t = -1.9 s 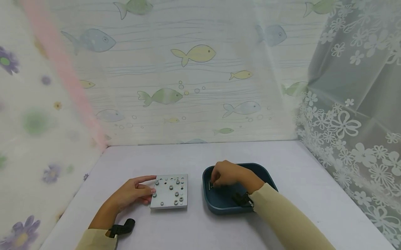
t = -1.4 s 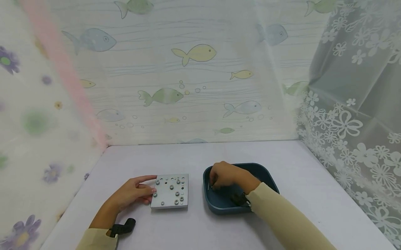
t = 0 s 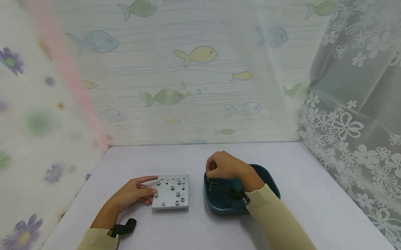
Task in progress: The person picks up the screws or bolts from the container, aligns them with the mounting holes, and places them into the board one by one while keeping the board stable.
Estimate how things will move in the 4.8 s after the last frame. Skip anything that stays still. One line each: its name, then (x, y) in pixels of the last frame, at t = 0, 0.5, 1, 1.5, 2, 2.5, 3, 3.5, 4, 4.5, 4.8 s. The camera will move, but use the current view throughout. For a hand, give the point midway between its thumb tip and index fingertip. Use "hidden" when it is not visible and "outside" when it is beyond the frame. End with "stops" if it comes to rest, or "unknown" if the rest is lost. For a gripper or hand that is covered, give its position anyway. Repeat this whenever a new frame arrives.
small silver screw: (207, 178) (196, 171) (179, 169) (168, 177) (166, 181) (166, 181) (165, 181) hidden hidden hidden hidden
right hand: (207, 175) (196, 167) (179, 166) (167, 173) (164, 178) (164, 179) stops

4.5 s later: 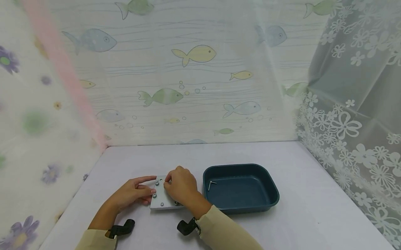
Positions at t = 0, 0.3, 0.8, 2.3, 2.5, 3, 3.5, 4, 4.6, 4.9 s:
right hand: (164, 183) (163, 181) (161, 179) (201, 175) (205, 176) (208, 180) (210, 184) (211, 185) (211, 180) (209, 176)

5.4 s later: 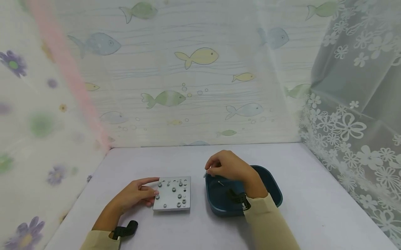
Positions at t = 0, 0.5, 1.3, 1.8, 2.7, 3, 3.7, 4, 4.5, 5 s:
small silver screw: (205, 175) (189, 185) (184, 189) stops
right hand: (205, 171) (188, 181) (182, 190) (182, 192) (189, 180) (200, 176) (215, 182) (216, 184) (218, 185) (219, 184)

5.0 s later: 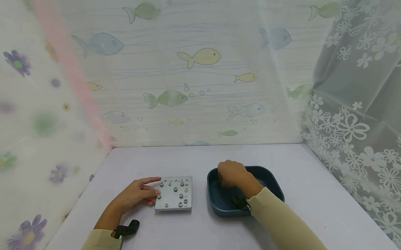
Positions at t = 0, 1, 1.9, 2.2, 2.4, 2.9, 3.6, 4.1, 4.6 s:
small silver screw: hidden (205, 173) (187, 180) (187, 182) stops
right hand: (221, 184) (203, 171) (185, 179) (185, 180) (185, 180) (186, 182) stops

